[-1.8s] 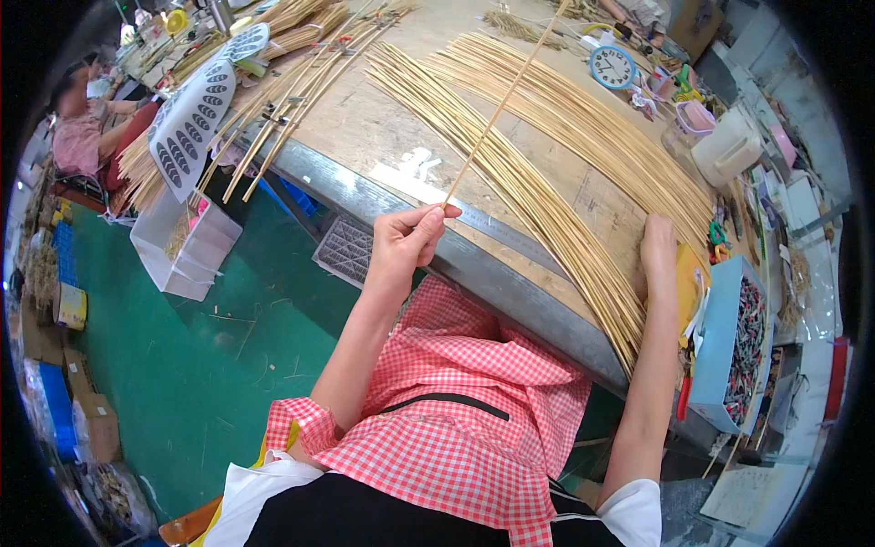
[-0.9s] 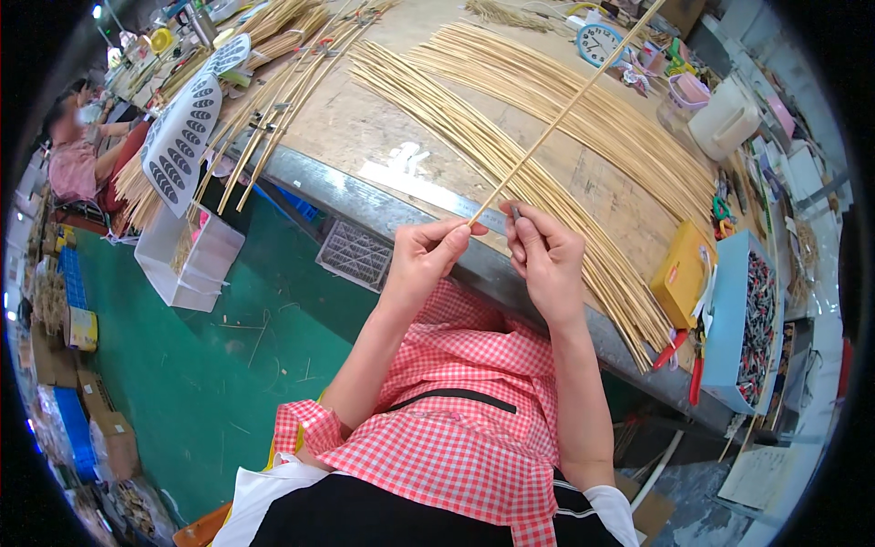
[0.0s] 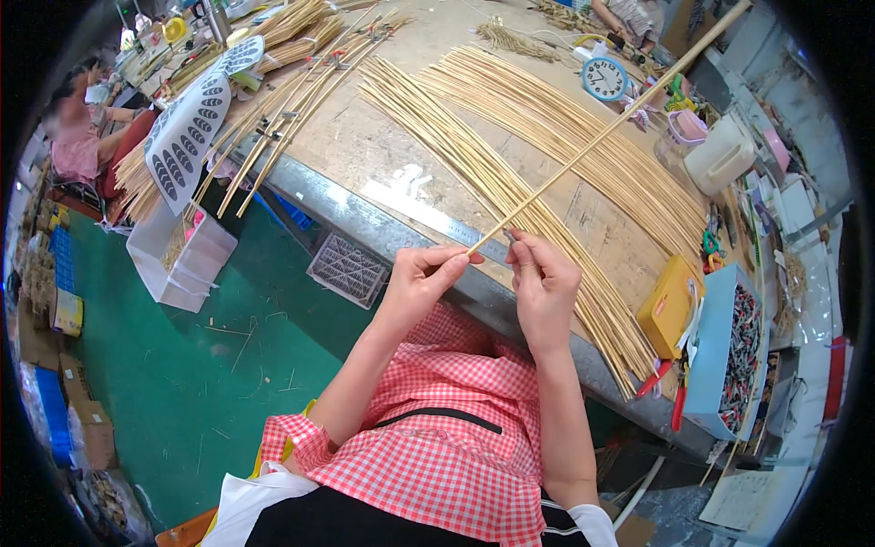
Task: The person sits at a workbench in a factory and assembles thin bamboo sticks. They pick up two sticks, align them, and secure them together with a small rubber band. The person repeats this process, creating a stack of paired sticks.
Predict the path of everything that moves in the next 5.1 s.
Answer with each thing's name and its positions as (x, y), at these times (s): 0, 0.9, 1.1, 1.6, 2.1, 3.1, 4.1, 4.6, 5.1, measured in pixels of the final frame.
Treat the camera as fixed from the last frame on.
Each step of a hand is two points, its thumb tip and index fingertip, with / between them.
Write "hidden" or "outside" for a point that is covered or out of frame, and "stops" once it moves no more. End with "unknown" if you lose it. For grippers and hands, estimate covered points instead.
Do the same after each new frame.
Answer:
bundle of thin bamboo sticks: (599, 138) (567, 140) (580, 150) (598, 179) (575, 208) (612, 246) (487, 242) (481, 259) (485, 261)
small metal clip: (510, 235) (503, 227) (499, 230) (501, 267) (377, 335) hidden hidden (333, 332) (329, 330)
left hand: (467, 258)/(477, 258) (460, 252)/(471, 252) (465, 255)/(474, 254) (460, 268)/(467, 273) (425, 263)/(438, 234) (470, 293)/(477, 286) (443, 264)/(448, 265) (469, 270)/(475, 268) (469, 271)/(473, 270)
right hand: (516, 246)/(513, 235) (509, 243)/(508, 231) (506, 242)/(505, 229) (547, 225)/(544, 202) (424, 285)/(415, 280) (505, 276)/(497, 274) (721, 306)/(734, 278) (726, 290)/(737, 270) (727, 296)/(737, 277)

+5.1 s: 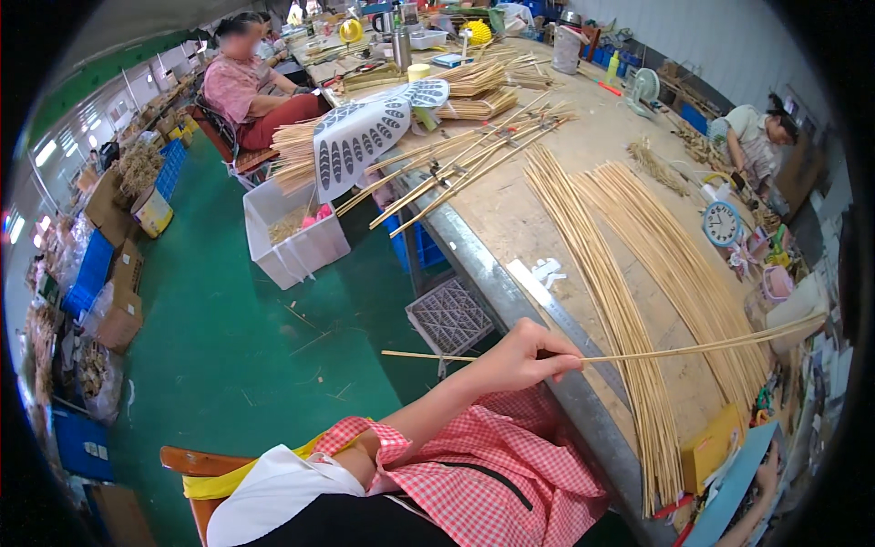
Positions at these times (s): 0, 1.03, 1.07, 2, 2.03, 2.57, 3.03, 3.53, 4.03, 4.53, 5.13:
bundle of thin bamboo sticks: (591, 360) (591, 361) (592, 362) (605, 321) (605, 318) (607, 317) (592, 328) (575, 339) (575, 343) (594, 353) (604, 366)
handful of metal clips with red and green tips: hidden hidden hidden (804, 403) (792, 386) (685, 359) stops
small metal clip: hidden hidden hidden hidden hidden hidden hidden (578, 380) (566, 398) (586, 381) (587, 377)
left hand: (576, 363)/(578, 364) (575, 365)/(576, 368) (575, 365)/(576, 368) (550, 337)/(554, 341) (547, 336)/(551, 340) (548, 336)/(553, 339) (551, 340)/(555, 344) (563, 344)/(566, 345) (564, 349)/(568, 346) (566, 356)/(569, 355) (569, 366)/(574, 364)
right hand: (761, 452)/(775, 436) (761, 454)/(770, 442) (760, 454)/(770, 442) (812, 405)/(806, 402) (806, 389)/(800, 387) (699, 347)/(696, 340) (693, 356)/(696, 339) (586, 390)/(588, 375) (577, 397)/(573, 394) (581, 390)/(583, 371) (585, 388)/(587, 371)

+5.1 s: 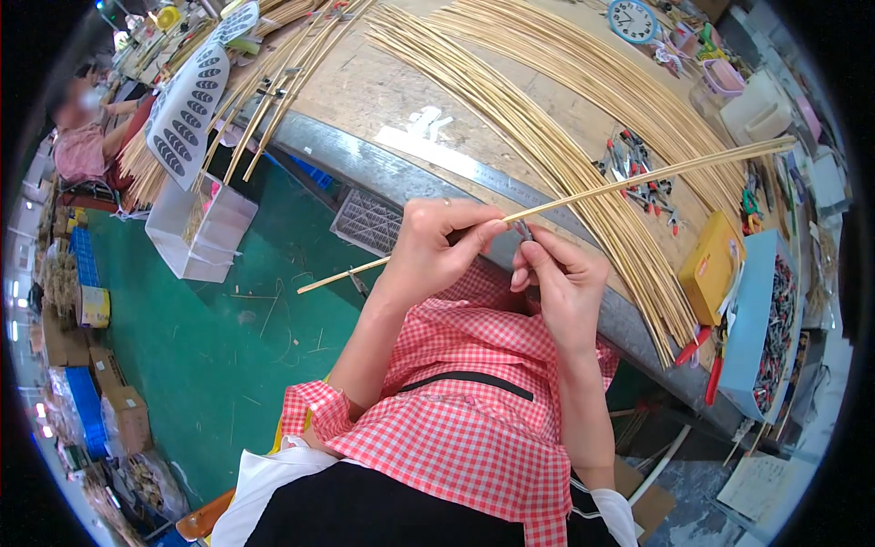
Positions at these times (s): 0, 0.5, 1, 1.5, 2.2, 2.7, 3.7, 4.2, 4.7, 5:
bundle of thin bamboo sticks: (540, 209) (548, 215) (546, 220) (531, 224) (546, 248) (531, 248) (504, 232) (521, 244) (484, 222) (473, 226)
small metal clip: (358, 283) (364, 266) (355, 276) (354, 278) (352, 297) (337, 332) (317, 286) (330, 316) (320, 309) (307, 310)
small metal clip: (524, 230) (530, 229) (529, 233) (527, 234) (519, 269) (486, 270) (412, 273) hidden hidden hidden
left hand: (494, 225)/(499, 220) (483, 208)/(498, 218) (505, 234)/(510, 225) (511, 235)/(515, 223) (503, 261)/(512, 254) (516, 265)/(525, 246) (462, 214)/(470, 204) (509, 248)/(513, 263) (488, 226)/(488, 237) (496, 223)/(499, 231)
right hand: (526, 245)/(521, 222) (532, 242)/(525, 224) (531, 245)/(525, 229) (528, 247)/(520, 229) (570, 242)/(560, 234) (480, 267)/(475, 259) (609, 210)/(594, 205) (566, 230)/(559, 222) (632, 193)/(632, 182) (654, 184)/(654, 173)

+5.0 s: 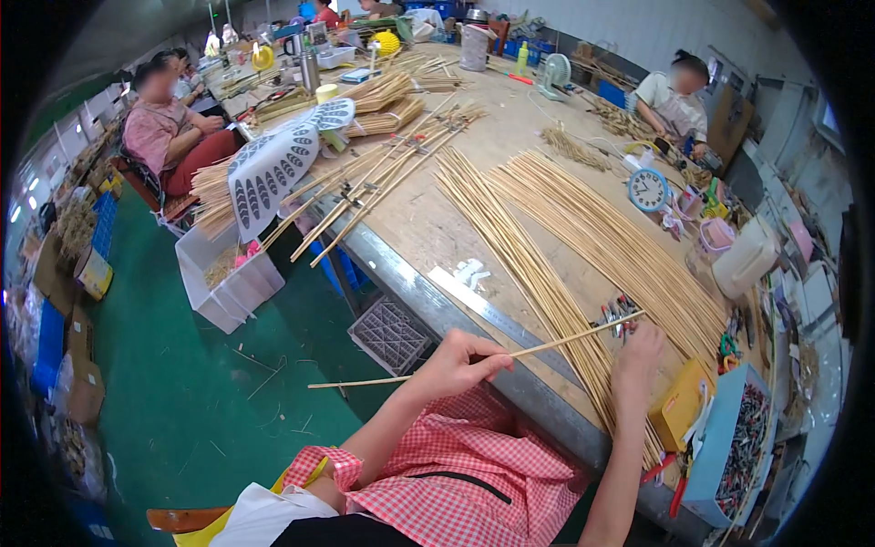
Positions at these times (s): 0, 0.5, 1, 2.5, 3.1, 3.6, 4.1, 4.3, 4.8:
bundle of thin bamboo sticks: (489, 360) (487, 361) (487, 365) (529, 376) (494, 323) (371, 180) (377, 162) (369, 161) hidden
small metal clip: hidden hidden hidden (459, 403) (475, 323) hidden hidden hidden hidden
small metal clip with red tips: hidden (524, 364) (520, 366) (571, 381) (569, 354) hidden hidden hidden hidden
left hand: (507, 360)/(508, 366) (507, 360)/(508, 362) (510, 368)/(511, 363) (492, 342)/(508, 336) (357, 278)/(358, 271) (321, 239)/(320, 233) (309, 215)/(310, 210) (349, 241)/(352, 234) (482, 338)/(479, 334)
right hand: (635, 338)/(637, 328) (526, 375)/(522, 362) (522, 375)/(517, 365) (601, 354)/(593, 351) (699, 375)/(696, 364) (688, 371)/(687, 358) (667, 362)/(665, 352) (669, 358)/(667, 347) (671, 341)/(667, 334)

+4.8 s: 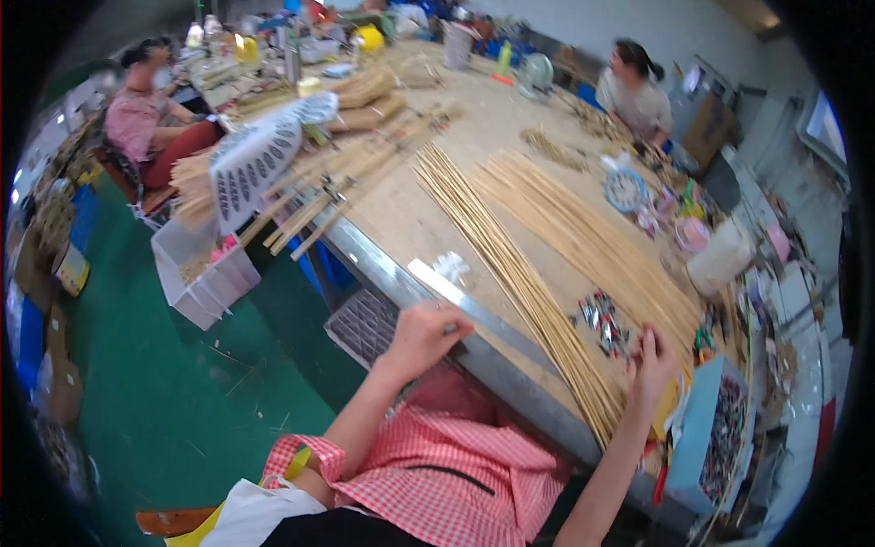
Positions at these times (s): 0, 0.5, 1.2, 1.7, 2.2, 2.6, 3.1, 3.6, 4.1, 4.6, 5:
pair of thin bamboo sticks: hidden hidden (596, 216) (474, 299) (453, 311) (446, 306) (438, 303) (435, 295) (423, 292) (426, 298) (435, 304)
left hand: (464, 329)/(461, 324) (470, 336)/(464, 330) (473, 336)/(468, 331) (463, 301)/(472, 290) (444, 293)/(453, 292) (441, 294)/(449, 291) (434, 291)/(441, 288) (435, 292)/(442, 290) (429, 295)/(435, 292) (424, 294)/(431, 292) (438, 297)/(444, 298)
right hand: (649, 333)/(645, 326) (630, 302)/(629, 301) (648, 284)/(653, 283) (543, 378)/(540, 378) (510, 390)/(506, 389) (523, 391)/(522, 376) (519, 392)/(517, 376) (518, 400)/(514, 384) (505, 400)/(504, 387) (573, 368)/(571, 361) (556, 373)/(558, 373)

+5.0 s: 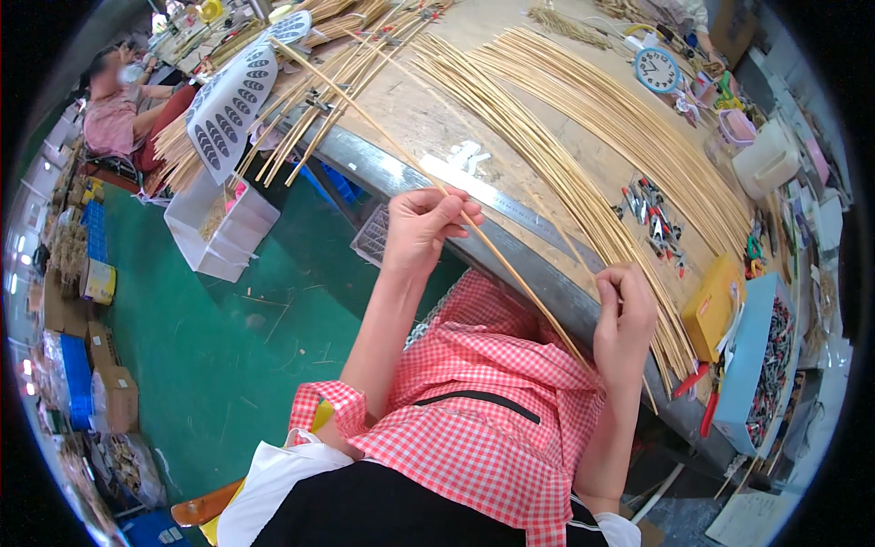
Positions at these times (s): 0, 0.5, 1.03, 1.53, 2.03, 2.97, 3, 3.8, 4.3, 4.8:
pair of thin bamboo sticks: (454, 205) (460, 198) (457, 189) (653, 203) (637, 176) (652, 114) (655, 111) (654, 120) (671, 135) (665, 145)
single thin bamboo stick: (526, 189) (464, 198) (458, 189) (655, 204) (639, 178) (653, 114) (656, 111) (656, 121) (673, 136) (666, 146)
small metal clip: hidden hidden hidden hidden hidden hidden hidden (588, 235) (572, 256) (580, 254)
left hand: (456, 196)/(464, 197) (472, 203)/(481, 202) (479, 209)/(486, 204) (602, 245)/(611, 223) (551, 251)/(560, 237) (524, 184)/(529, 182) (525, 180)/(530, 178) (507, 231)/(513, 230) (528, 247)/(536, 255) (533, 246)/(540, 252)
right hand: (606, 282)/(608, 283) (550, 301)/(554, 296) (536, 311)/(540, 304) (742, 144)/(729, 110) (629, 190)/(627, 176) (624, 200)/(621, 201) (625, 202)/(623, 203) (586, 245)/(588, 229) (573, 262)/(567, 239) (586, 260)/(574, 242)

